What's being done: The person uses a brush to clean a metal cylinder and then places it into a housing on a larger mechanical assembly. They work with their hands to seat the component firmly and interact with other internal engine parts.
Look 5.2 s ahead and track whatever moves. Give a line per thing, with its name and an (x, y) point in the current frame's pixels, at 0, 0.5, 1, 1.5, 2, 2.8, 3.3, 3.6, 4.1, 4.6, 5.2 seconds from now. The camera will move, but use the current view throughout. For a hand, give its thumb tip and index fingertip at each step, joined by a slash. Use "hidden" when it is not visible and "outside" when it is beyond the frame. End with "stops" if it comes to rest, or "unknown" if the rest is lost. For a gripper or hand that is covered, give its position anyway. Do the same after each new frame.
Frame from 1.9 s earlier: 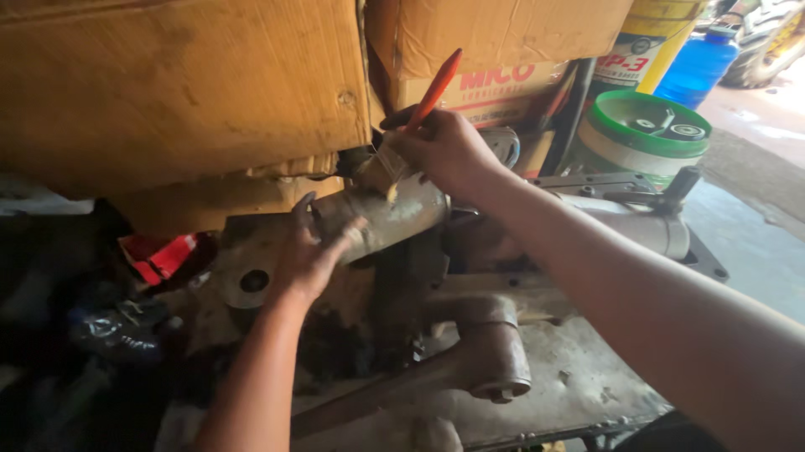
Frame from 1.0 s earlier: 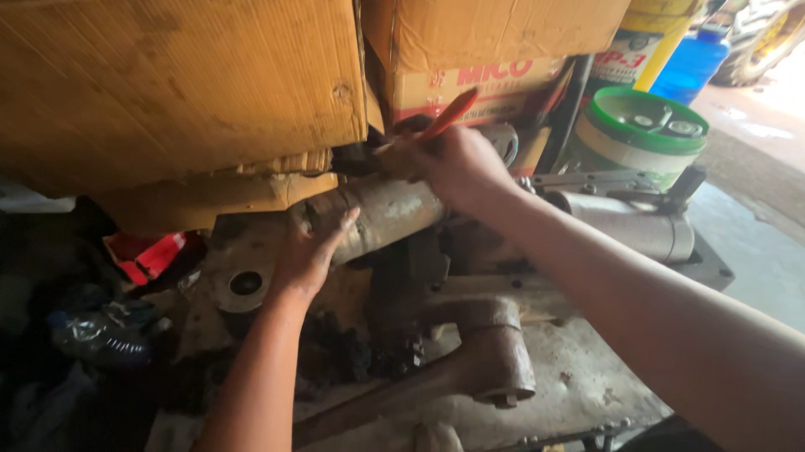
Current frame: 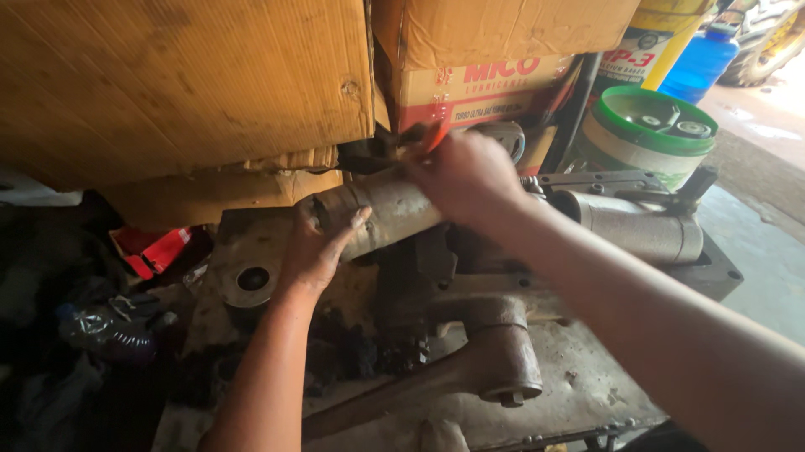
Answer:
hollow metal cylinder sleeve: (380, 211) (372, 209) (367, 210) (385, 200) (384, 208) (391, 211) (396, 204) (382, 211) (399, 202) (409, 212) (405, 210)
red-handled paintbrush: (421, 147) (428, 155) (399, 164) (446, 128) (420, 145) (443, 150) (457, 140) (392, 161) (538, 155) (566, 340) (566, 345)
left hand: (365, 212)/(335, 185) (360, 207)/(332, 186) (359, 205)/(333, 187) (374, 221)/(320, 184) (378, 236)/(324, 187) (368, 214)/(330, 190) (392, 248)/(340, 186) (383, 236)/(341, 187) (362, 211)/(342, 192) (362, 252)/(347, 238) (373, 248)/(362, 215)
right hand: (405, 158)/(424, 158) (408, 156)/(416, 139) (384, 166)/(389, 142) (426, 128)/(447, 149) (396, 157)/(400, 155) (430, 157)/(434, 152) (439, 149)/(454, 150) (370, 180)/(372, 168) (497, 166)/(495, 169) (564, 364)/(570, 353) (489, 285)/(488, 249)

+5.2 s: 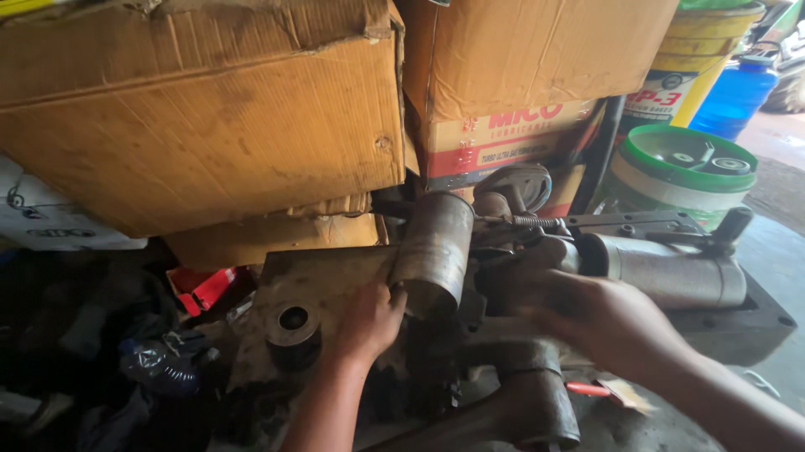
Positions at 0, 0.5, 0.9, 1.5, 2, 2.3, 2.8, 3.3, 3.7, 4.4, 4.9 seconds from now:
hollow metal cylinder sleeve: (434, 252) (425, 246) (395, 252) (378, 241) (359, 236) (356, 242) (387, 231) (407, 241) (387, 231) (412, 259) (420, 223)
dark oily rag: (396, 392) (396, 392) (396, 392) (396, 392) (382, 364) (375, 351) (431, 268) (424, 268) (420, 268) hidden hidden
left hand: (405, 289)/(394, 258) (376, 248)/(391, 264) (357, 234)/(386, 238) (334, 230)/(369, 226) (313, 223)/(351, 222) (314, 231)/(352, 233) (423, 265)/(360, 215) (376, 233)/(400, 227) (350, 225)/(390, 215) (363, 221)/(407, 225) (366, 208)/(399, 196)
right hand: (519, 326)/(516, 290) (472, 256)/(457, 216) (451, 269)/(439, 236) (464, 345)/(462, 317) (372, 401)/(380, 398) (395, 346)/(396, 340) (419, 243)/(415, 232) (398, 260)/(394, 244) (416, 252)/(403, 243) (367, 262)/(348, 249) (391, 282)/(378, 272)

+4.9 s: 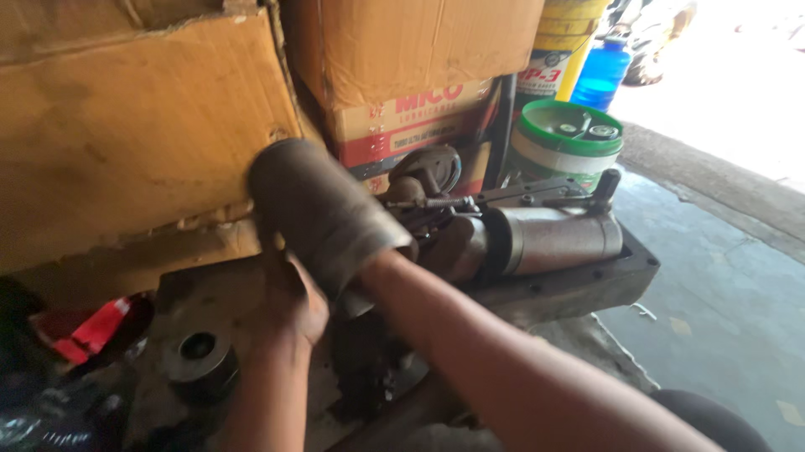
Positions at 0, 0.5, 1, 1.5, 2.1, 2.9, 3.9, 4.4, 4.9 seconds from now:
hollow metal cylinder sleeve: (327, 220) (339, 228) (255, 239) (280, 250) (319, 240) (273, 232) (371, 233) (272, 238) (263, 244)
dark oily rag: hidden hidden (304, 266) (322, 260) (336, 301) (314, 291) (299, 180) (317, 271) (422, 262)
left hand: (259, 211)/(302, 192) (286, 224)/(334, 207) (202, 248)/(253, 213) (228, 253)/(279, 230) (267, 241)/(321, 225) (211, 224)/(270, 200) (316, 221)/(344, 223) (224, 230)/(285, 214) (212, 234)/(255, 222)
right hand: (307, 286)/(292, 277) (346, 278)/(336, 262) (314, 270)/(295, 257) (319, 297)/(318, 263) (300, 312)/(291, 270) (289, 291)/(285, 273) (334, 226)/(316, 206) (334, 292)/(313, 277) (416, 273)/(412, 278)

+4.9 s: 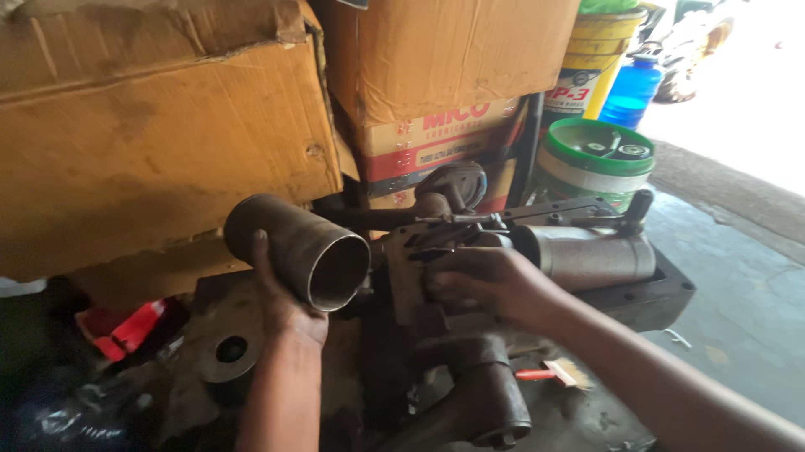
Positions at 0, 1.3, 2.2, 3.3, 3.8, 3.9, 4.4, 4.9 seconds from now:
hollow metal cylinder sleeve: (297, 251) (388, 250) (376, 258) (375, 261) (386, 259) (392, 258) (394, 256) (382, 254)
left hand: (253, 240)/(290, 229) (368, 240)/(358, 247) (372, 210)/(327, 198) (364, 217)/(323, 206) (358, 205)/(333, 193) (381, 213)/(346, 202) (394, 218)/(345, 192) (385, 217)/(338, 195)
right hand: (445, 284)/(439, 290) (393, 268)/(381, 274) (371, 334)/(383, 338) (396, 286)/(398, 282) (324, 322)/(324, 313) (318, 325)/(317, 316) (335, 347)/(329, 336) (333, 309)/(321, 296)

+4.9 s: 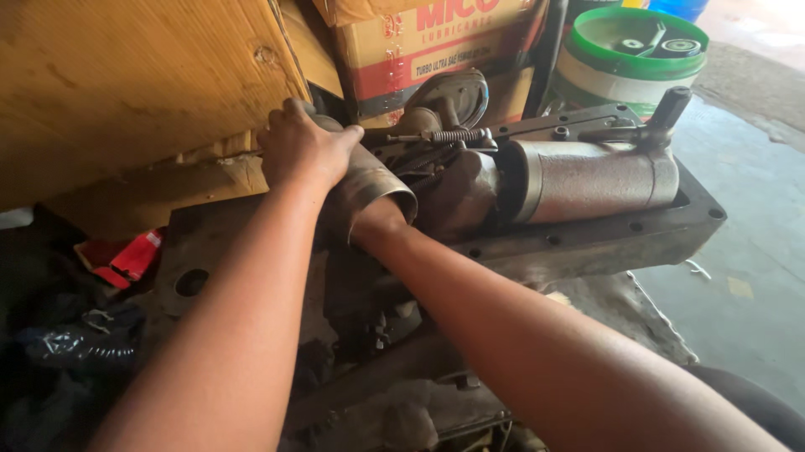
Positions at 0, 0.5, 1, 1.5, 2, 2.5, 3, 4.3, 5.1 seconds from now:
hollow metal cylinder sleeve: (358, 178) (363, 185) (350, 178) (348, 196) (361, 178) stops
left hand: (358, 134)/(302, 108) (372, 147)/(298, 106) (340, 145)/(295, 119) (360, 159)/(273, 124) (369, 144)/(309, 108) (388, 149)/(349, 99) (373, 136)/(312, 105) stops
right hand: (308, 239)/(297, 225) (322, 217)/(307, 200) (316, 188)/(309, 175) (317, 194)/(311, 187) (330, 227)/(329, 225) (340, 229)/(338, 220) (334, 218)/(328, 207) (311, 173)/(300, 172) (333, 241)/(336, 235)

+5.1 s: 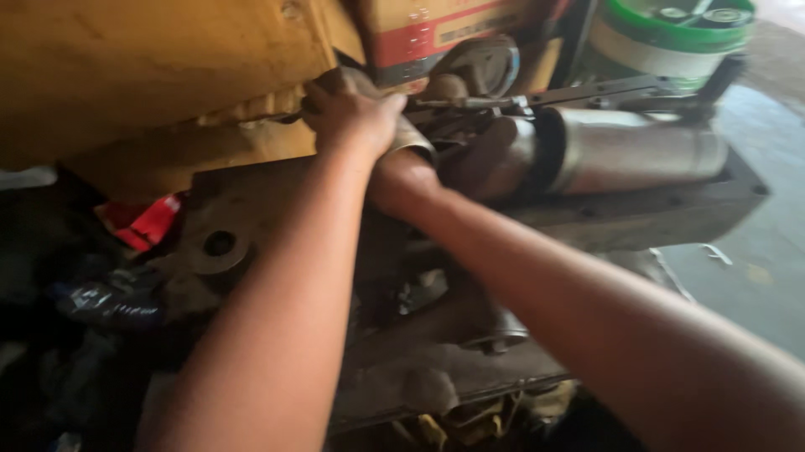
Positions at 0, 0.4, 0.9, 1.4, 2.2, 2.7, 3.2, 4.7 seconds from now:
hollow metal cylinder sleeve: (384, 132) (385, 127) (391, 129) (393, 132) (393, 134) (400, 130) (398, 140) (398, 133)
right hand: (352, 201)/(355, 197) (340, 175)/(336, 170) (339, 139)/(319, 129) (354, 163)/(342, 146) (351, 167)/(340, 149) (353, 148)/(348, 133) (357, 154)/(347, 132) (359, 162)/(350, 149)

